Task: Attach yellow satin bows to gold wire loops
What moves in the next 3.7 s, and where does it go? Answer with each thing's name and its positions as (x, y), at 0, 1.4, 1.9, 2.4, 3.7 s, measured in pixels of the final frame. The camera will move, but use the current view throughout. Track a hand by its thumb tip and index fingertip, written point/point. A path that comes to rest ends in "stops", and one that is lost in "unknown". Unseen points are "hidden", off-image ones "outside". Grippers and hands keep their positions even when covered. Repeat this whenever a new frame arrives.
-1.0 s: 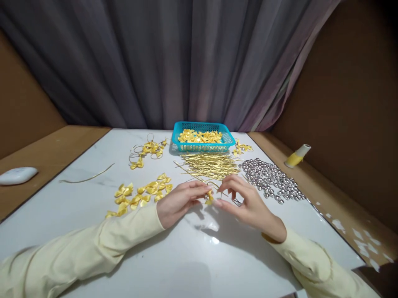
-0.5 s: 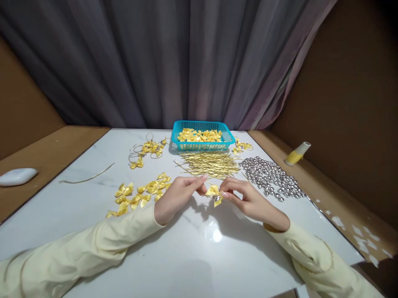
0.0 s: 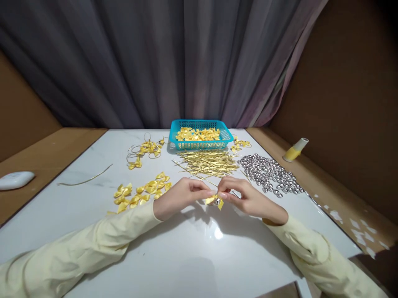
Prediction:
yellow satin bow with gold loop and silver bell: (214, 199) (213, 191) (213, 198) (212, 200) (210, 202)
left hand: (216, 192)/(215, 200) (209, 179)/(211, 191) (215, 190)/(213, 203) (211, 191)/(212, 201) (207, 196)/(213, 199)
right hand: (220, 195)/(220, 201) (219, 196)/(218, 201) (221, 201)/(220, 208) (221, 202)/(222, 211) (217, 205)/(217, 202)

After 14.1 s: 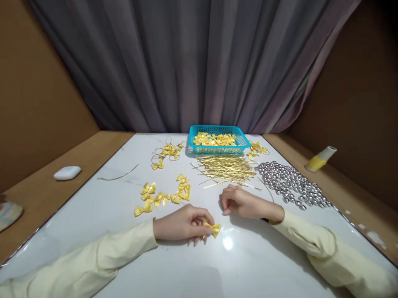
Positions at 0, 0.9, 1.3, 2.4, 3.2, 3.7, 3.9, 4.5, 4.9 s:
yellow satin bow: (212, 228) (203, 200) stops
thin gold wire tie: hidden hidden hidden (197, 194) (218, 213) (218, 216) (213, 210) (204, 221) (206, 216)
left hand: (214, 231)/(214, 231) (204, 208)/(210, 194) (203, 213)/(213, 205) (197, 204)/(218, 206) (211, 240)/(210, 238) (200, 230)/(200, 233) (202, 220)/(212, 220) (226, 204)/(221, 209) (226, 202)/(221, 207)
right hand: (225, 210)/(229, 212) (226, 174)/(231, 176) (240, 205)/(247, 198) (202, 188)/(201, 189) (225, 198)/(223, 199) (224, 201)/(223, 205) (222, 201)/(221, 206) (242, 185)/(237, 174) (231, 210)/(221, 190)

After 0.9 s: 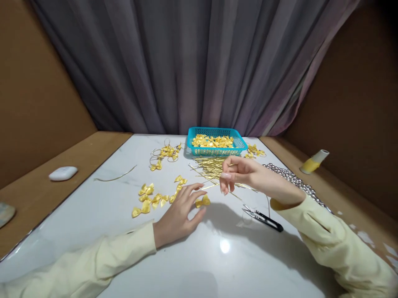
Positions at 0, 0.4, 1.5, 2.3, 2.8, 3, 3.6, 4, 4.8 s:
thin gold wire tie: hidden hidden (196, 194) (216, 214) (216, 217) (211, 211) (202, 222) (205, 217) (212, 206)
left hand: (202, 209)/(209, 195) (202, 214)/(211, 207) (195, 205)/(216, 207) (209, 240)/(208, 239) (198, 231)/(198, 234) (201, 220)/(210, 221) (224, 205)/(219, 210) (224, 203)/(220, 208) (223, 202)/(223, 210)
right hand: (225, 175)/(229, 177) (238, 206)/(244, 200) (202, 189)/(200, 190) (224, 199)/(221, 200) (222, 202)/(221, 206) (221, 202)/(219, 207) (240, 186)/(235, 175) (229, 211)/(219, 191) (236, 195)/(230, 196)

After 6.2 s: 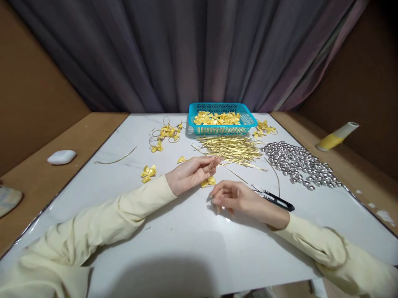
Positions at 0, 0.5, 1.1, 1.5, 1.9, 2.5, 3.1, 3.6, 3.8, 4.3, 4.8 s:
thin gold wire tie: (215, 181) (205, 176) (207, 175) (206, 177) (207, 177) (204, 179) stops
left hand: (213, 160)/(217, 157) (212, 153)/(216, 148) (209, 155)/(212, 147) (205, 147)/(210, 137) (203, 149)/(210, 133) (202, 149)/(210, 132) (203, 147)/(211, 134) (203, 147)/(209, 134) (203, 147)/(210, 133) stops
right hand: (215, 204)/(209, 201) (202, 196)/(198, 203) (210, 187)/(194, 206) (209, 205)/(194, 200) (210, 207)/(196, 200) (208, 211)/(201, 213) (209, 212)/(202, 216) (208, 214)/(201, 216) (209, 213)/(200, 215) (209, 213)/(199, 214) (207, 214)/(201, 219)

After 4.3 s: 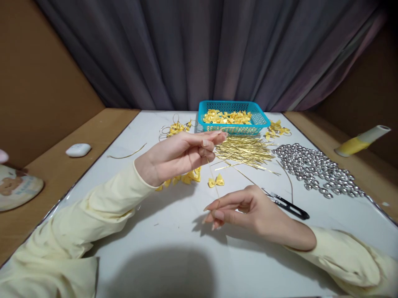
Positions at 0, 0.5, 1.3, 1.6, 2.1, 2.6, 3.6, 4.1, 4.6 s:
thin gold wire tie: (213, 179) (211, 180) (211, 180) (211, 180) (211, 182) (221, 202) (228, 188) (231, 185) (228, 189)
left hand: (213, 144)/(221, 129) (213, 144)/(222, 127) (212, 144)/(222, 130) (212, 143)/(221, 130) (214, 141)/(220, 131) (229, 179)/(231, 182) (232, 187)/(233, 191) (232, 188)/(233, 189) (231, 188)/(231, 197)
right hand: (216, 216)/(205, 215) (214, 217)/(207, 221) (214, 218)/(209, 218) (214, 220)/(209, 220) (214, 222)/(210, 223) (236, 203)/(237, 202) (240, 186)/(232, 177) (241, 188)/(240, 189) (241, 189)/(240, 188)

